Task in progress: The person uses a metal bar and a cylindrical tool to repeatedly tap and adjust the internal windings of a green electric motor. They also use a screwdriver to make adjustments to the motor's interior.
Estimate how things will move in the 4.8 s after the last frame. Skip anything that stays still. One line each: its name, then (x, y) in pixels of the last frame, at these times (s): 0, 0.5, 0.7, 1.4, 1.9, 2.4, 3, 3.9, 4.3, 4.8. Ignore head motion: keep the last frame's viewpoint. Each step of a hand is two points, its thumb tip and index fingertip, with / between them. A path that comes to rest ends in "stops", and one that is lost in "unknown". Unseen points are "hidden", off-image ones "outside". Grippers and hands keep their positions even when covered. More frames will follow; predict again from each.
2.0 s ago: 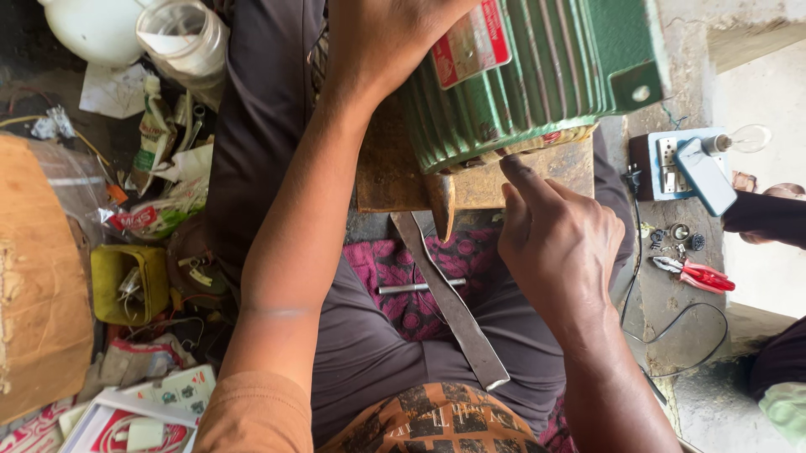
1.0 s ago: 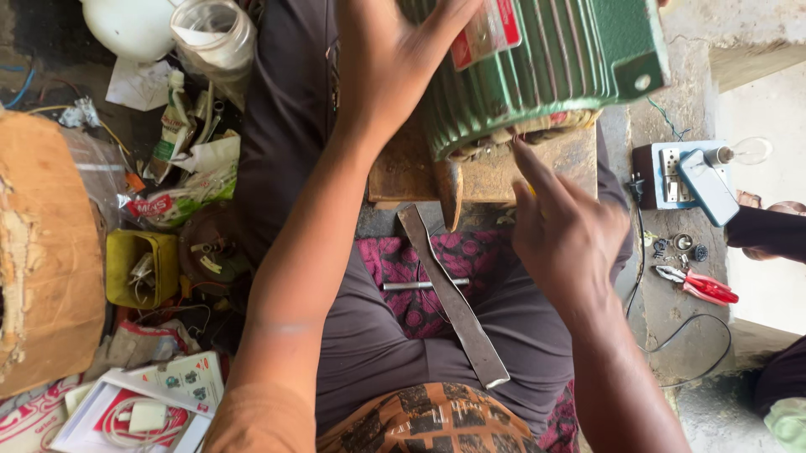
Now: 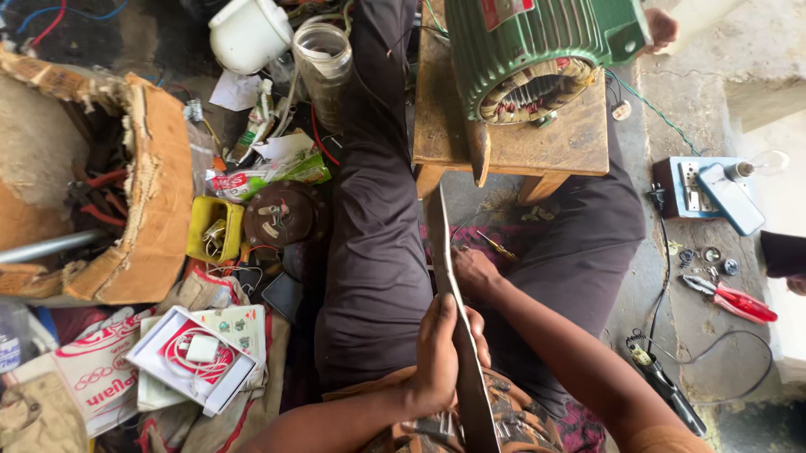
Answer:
long flat bent metal bar: (458, 321) (523, 283) (543, 256) (556, 238) stops
short shiny steel cylinder: (487, 260) (589, 232) (598, 202) (566, 168) (569, 166) (570, 164) (567, 163) (568, 162) (568, 160) (609, 126)
left hand: (446, 296)/(464, 311) (511, 260)/(533, 297) (523, 233)/(551, 266) (535, 194)/(564, 223) (583, 202)/(566, 233) stops
right hand: (454, 278)/(447, 265) (581, 238)/(581, 209) (605, 207)/(602, 177) (579, 176)/(562, 149) (579, 177)/(565, 149) (579, 175)/(567, 147) (578, 177)/(566, 146) (579, 174)/(566, 147) (588, 174)/(574, 146) (641, 133)/(620, 115)

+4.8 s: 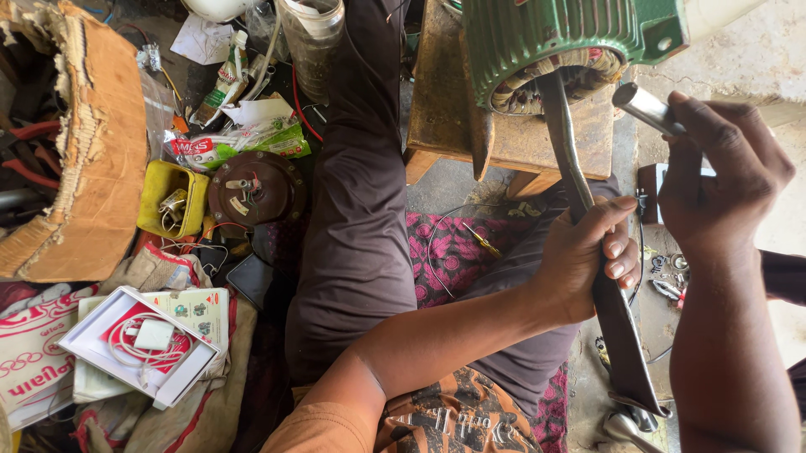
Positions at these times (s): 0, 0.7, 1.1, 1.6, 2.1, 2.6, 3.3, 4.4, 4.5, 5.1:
short shiny steel cylinder: (669, 123) (695, 116) (594, 122) (632, 108) (665, 106) (674, 105) (671, 103) (648, 107) (654, 107) (675, 104)
right hand: (698, 135)/(682, 112) (720, 122)/(707, 88) (628, 140)/(607, 110) (668, 122)/(642, 92) (698, 117)/(673, 83) (707, 119)/(682, 79) (697, 116)/(676, 79) (678, 113)/(652, 85) (692, 117)/(662, 82) (710, 123)/(687, 93)

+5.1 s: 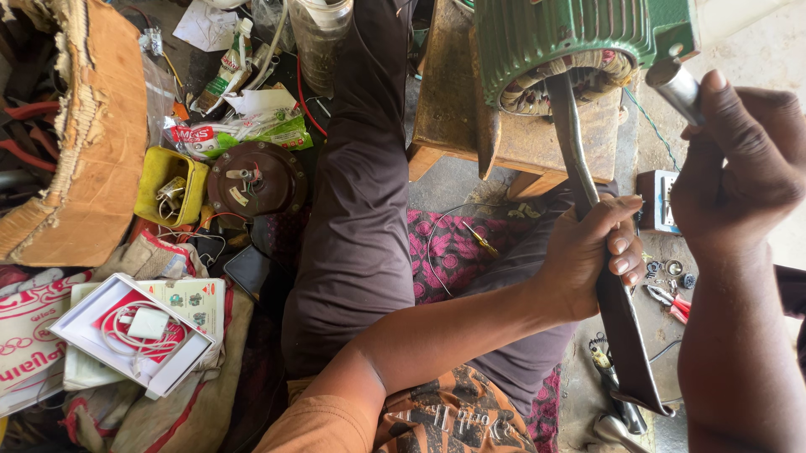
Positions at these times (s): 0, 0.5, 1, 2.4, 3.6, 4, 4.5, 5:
short shiny steel cylinder: (694, 107) (632, 107) (657, 106) (645, 107) (683, 102) (683, 102) (689, 104) (607, 128)
right hand: (726, 127)/(709, 96) (650, 116)/(632, 91) (689, 125)/(668, 85) (680, 122)/(657, 88) (719, 125)/(693, 84) (715, 125)/(694, 85) (717, 124)/(702, 90) (637, 141)/(610, 111)

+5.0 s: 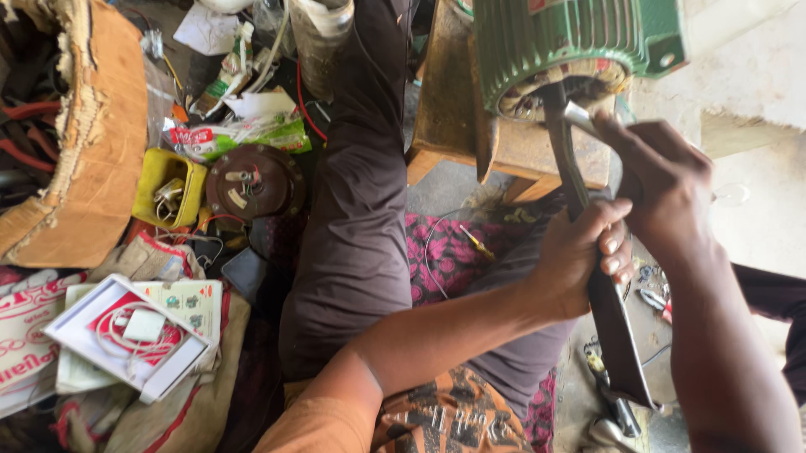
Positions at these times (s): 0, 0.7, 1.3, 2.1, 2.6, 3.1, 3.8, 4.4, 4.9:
short shiny steel cylinder: (602, 135) (653, 115) (627, 133) (679, 115) (634, 113) (665, 111) (684, 110) stops
right hand: (631, 148)/(606, 119) (688, 133)/(663, 99) (644, 149)/(624, 108) (712, 140)/(692, 108) (655, 130)/(638, 104) (699, 127)/(681, 95) (719, 140)/(698, 101) (722, 142)/(702, 106) (723, 142)/(705, 98)

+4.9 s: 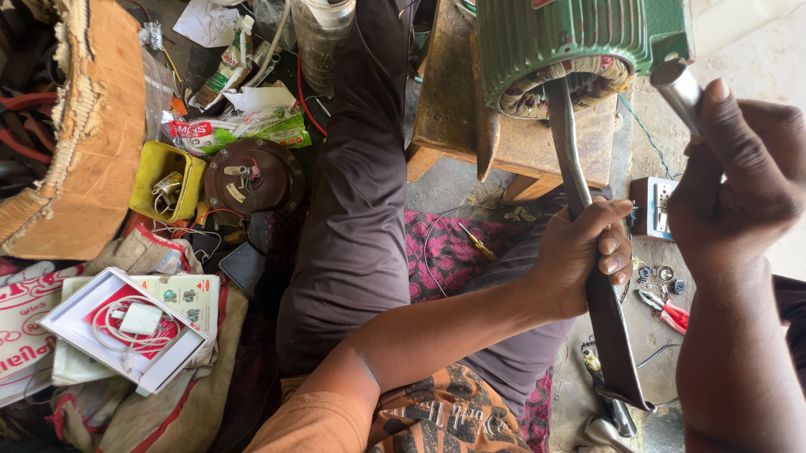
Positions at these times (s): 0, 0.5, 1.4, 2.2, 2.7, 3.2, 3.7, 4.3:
short shiny steel cylinder: (694, 107) (674, 109) (652, 113) (654, 114) (630, 123) (653, 113) stops
right hand: (728, 143)/(712, 98) (687, 131)/(671, 98) (681, 131)/(667, 96) (684, 133)/(665, 99) (648, 127)/(635, 103) (684, 139)/(667, 99) (685, 136)/(666, 99) (688, 135)/(674, 102)

